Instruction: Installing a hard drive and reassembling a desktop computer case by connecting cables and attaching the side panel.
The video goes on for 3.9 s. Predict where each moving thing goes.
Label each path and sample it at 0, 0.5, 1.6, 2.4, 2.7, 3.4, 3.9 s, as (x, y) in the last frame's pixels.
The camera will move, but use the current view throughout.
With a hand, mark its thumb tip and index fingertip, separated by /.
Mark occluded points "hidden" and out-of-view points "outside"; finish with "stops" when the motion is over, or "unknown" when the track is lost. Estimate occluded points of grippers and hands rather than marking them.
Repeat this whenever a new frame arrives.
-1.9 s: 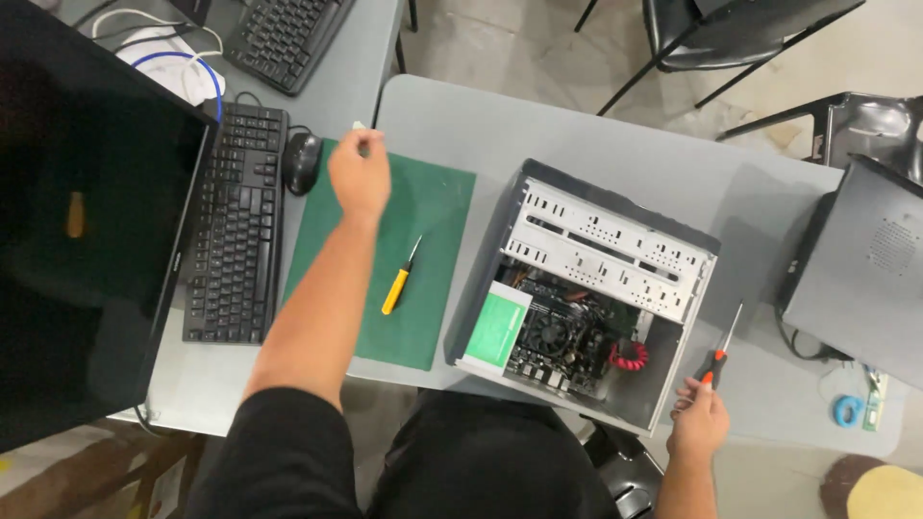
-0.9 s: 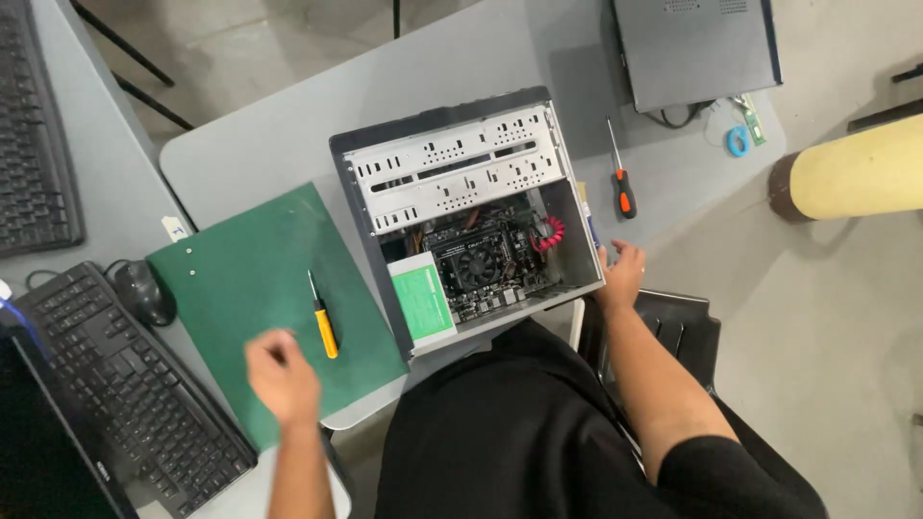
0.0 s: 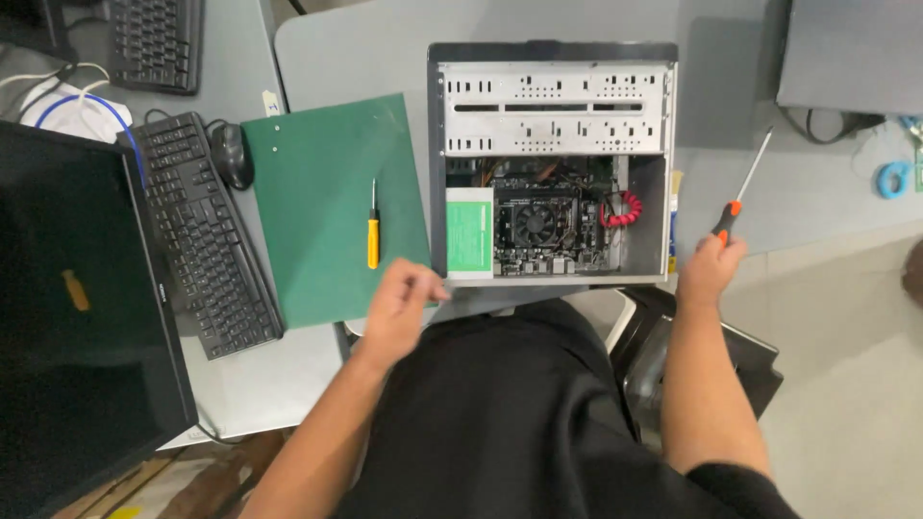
orange and black screwdriver: (734, 208) (605, 357) (662, 497) (523, 401) (509, 380) (511, 381) (515, 373)
small metal screw: hidden (539, 281) (566, 432) (495, 335) (478, 308) stops
left hand: (425, 271)/(434, 290) (531, 282)/(518, 292) (565, 431)/(559, 428) (501, 320)/(519, 236) (529, 330)/(533, 252) (531, 331)/(534, 255) (538, 328)/(537, 258)
right hand: (704, 238)/(709, 241) (618, 379)/(620, 366) (673, 507)/(678, 488) (533, 414)/(520, 420) (519, 393)/(505, 395) (521, 395)/(507, 400) (523, 388)/(517, 393)

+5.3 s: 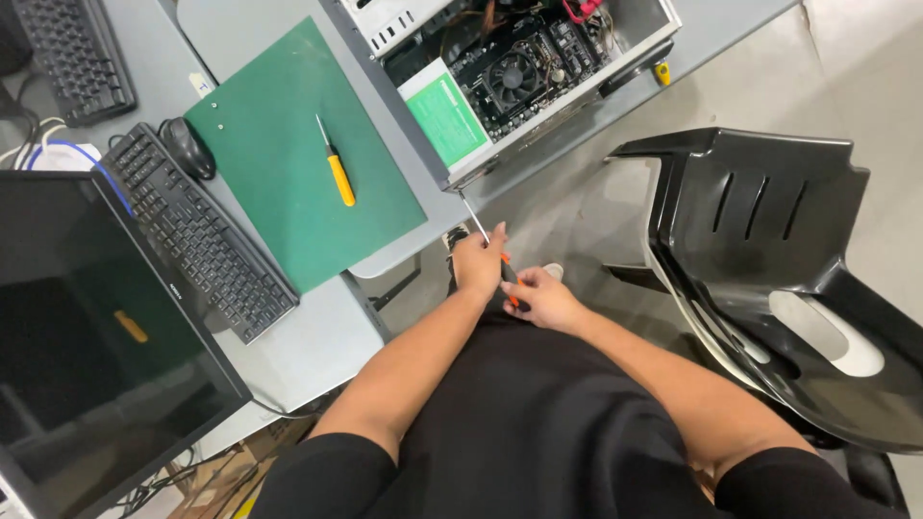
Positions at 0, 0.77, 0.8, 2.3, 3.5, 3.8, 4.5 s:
orange and black screwdriver: (496, 251) (492, 253) (492, 254) (479, 249) (477, 248) (488, 249) (609, 251)
left hand: (506, 228)/(507, 246) (522, 255)/(510, 258) (523, 254)/(516, 255) (501, 268)/(495, 258) (477, 115)/(444, 53) (426, 110)/(416, 75) (215, 124)/(218, 124)
right hand: (502, 285)/(513, 281) (518, 273)/(511, 299) (521, 270)/(511, 300) (508, 272)/(499, 296) (481, 279)/(485, 275) (498, 269)/(502, 289) (614, 273)/(602, 292)

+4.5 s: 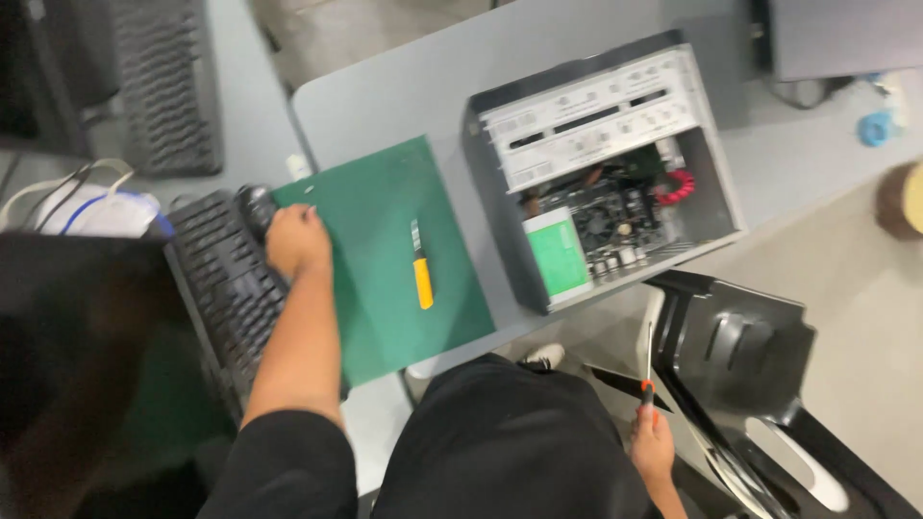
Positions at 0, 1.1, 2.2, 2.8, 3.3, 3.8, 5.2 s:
orange and black screwdriver: (646, 383) (724, 164) stops
vented black side panel: (844, 36) (844, 36) outside outside outside hidden (627, 188)
left hand: (307, 212)/(307, 212) (510, 290)/(509, 289) (475, 307)/(487, 313) (472, 295)/(484, 310) (468, 287)/(454, 300) (529, 239)/(527, 249) (551, 259)/(497, 225)
right hand: (649, 404)/(636, 419) (808, 134)/(795, 146) (856, 85)/(845, 105) outside outside unknown

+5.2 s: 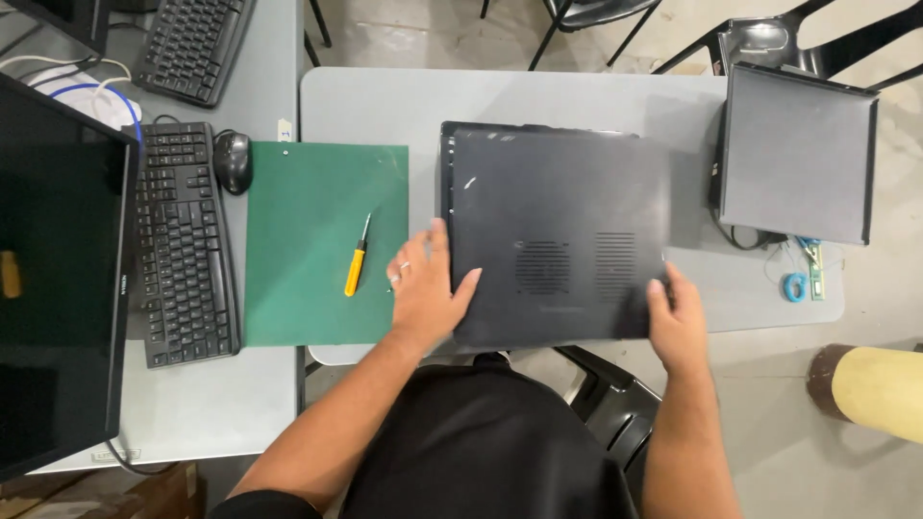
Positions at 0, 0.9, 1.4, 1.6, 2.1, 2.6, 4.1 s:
vented black side panel: (560, 235) (545, 228) (545, 227) (545, 228) (549, 225) (550, 218) (561, 224)
left hand: (474, 272)/(439, 227) (486, 336)/(454, 258) (483, 335)/(461, 261) (486, 334)/(458, 259) (496, 332)/(458, 258) (500, 326)/(462, 257) (483, 329)/(491, 287)
right hand: (659, 285)/(667, 273) (645, 279)/(647, 256) (649, 274)/(649, 247) (642, 272)/(642, 251) (647, 263)/(647, 246) (649, 251)/(644, 234) (510, 408)/(504, 408)

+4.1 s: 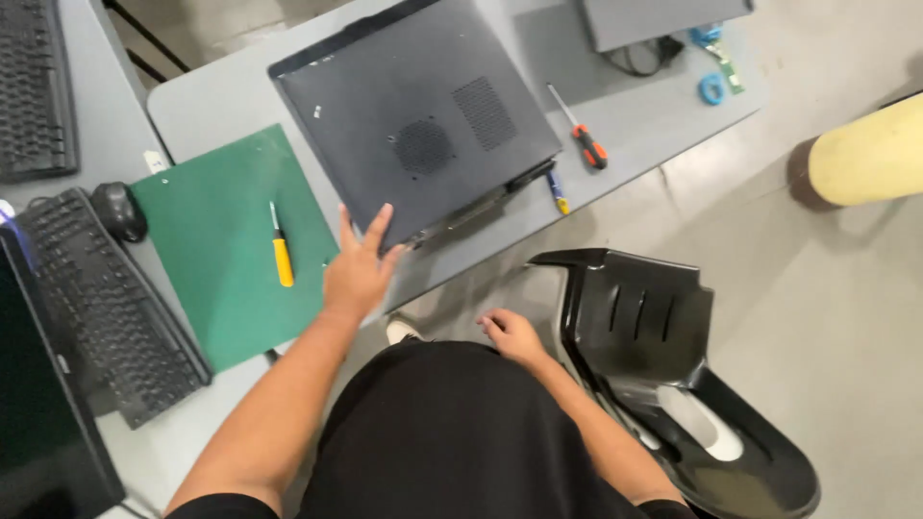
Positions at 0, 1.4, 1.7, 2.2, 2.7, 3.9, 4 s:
vented black side panel: (418, 115) (427, 138) (429, 131) (415, 128) (473, 151) (697, 279) (693, 275)
left hand: (400, 251)/(390, 210) (400, 287)/(366, 251) (394, 260)/(393, 216) (393, 265)/(380, 213) (390, 272)/(380, 216) (402, 260)/(377, 224) (399, 262)/(375, 225)
right hand: (484, 321)/(481, 324) (534, 270)/(536, 261) (467, 252)/(446, 205) (537, 118)/(554, 124) (588, 198)/(593, 189) (657, 368)/(640, 367) (681, 363)/(656, 361)

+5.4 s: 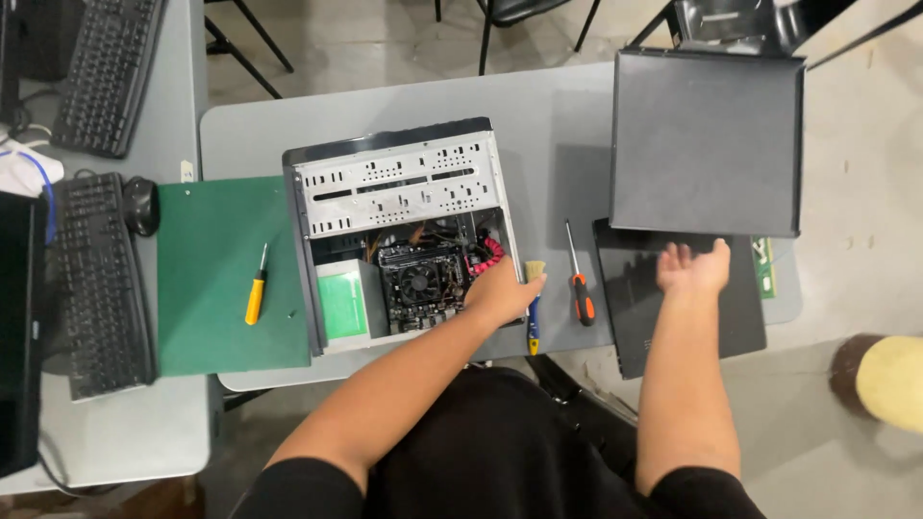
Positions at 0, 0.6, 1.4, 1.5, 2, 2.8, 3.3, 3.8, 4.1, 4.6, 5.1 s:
desktop computer case: (404, 238) (390, 241) (344, 231) (344, 227) (337, 230) (337, 230) (326, 234) (328, 230) (324, 230) (323, 234) (327, 223)
plain black side panel: (707, 144) (702, 133) (724, 162) (712, 164) (650, 269) (475, 268) (416, 248) (413, 245) (408, 232) (413, 225) (411, 210)
left hand: (548, 280)/(517, 274) (507, 291)/(498, 290) (299, 310)/(313, 296) (288, 301)/(299, 297) (389, 358)/(399, 361) (468, 252)/(465, 255) (413, 254)/(382, 192) (405, 191)/(379, 97) (404, 165)/(381, 78) (393, 145)/(372, 76) (412, 141)/(376, 70)
right hand: (723, 237)/(704, 256) (692, 208)/(688, 226) (702, 273)/(702, 264) (685, 278)/(685, 265) (693, 334)/(687, 324) (491, 297)/(486, 275) (425, 260)/(423, 240) (417, 382)/(415, 277) (406, 357)/(417, 290) (433, 348)/(438, 303) (419, 344)/(428, 298)

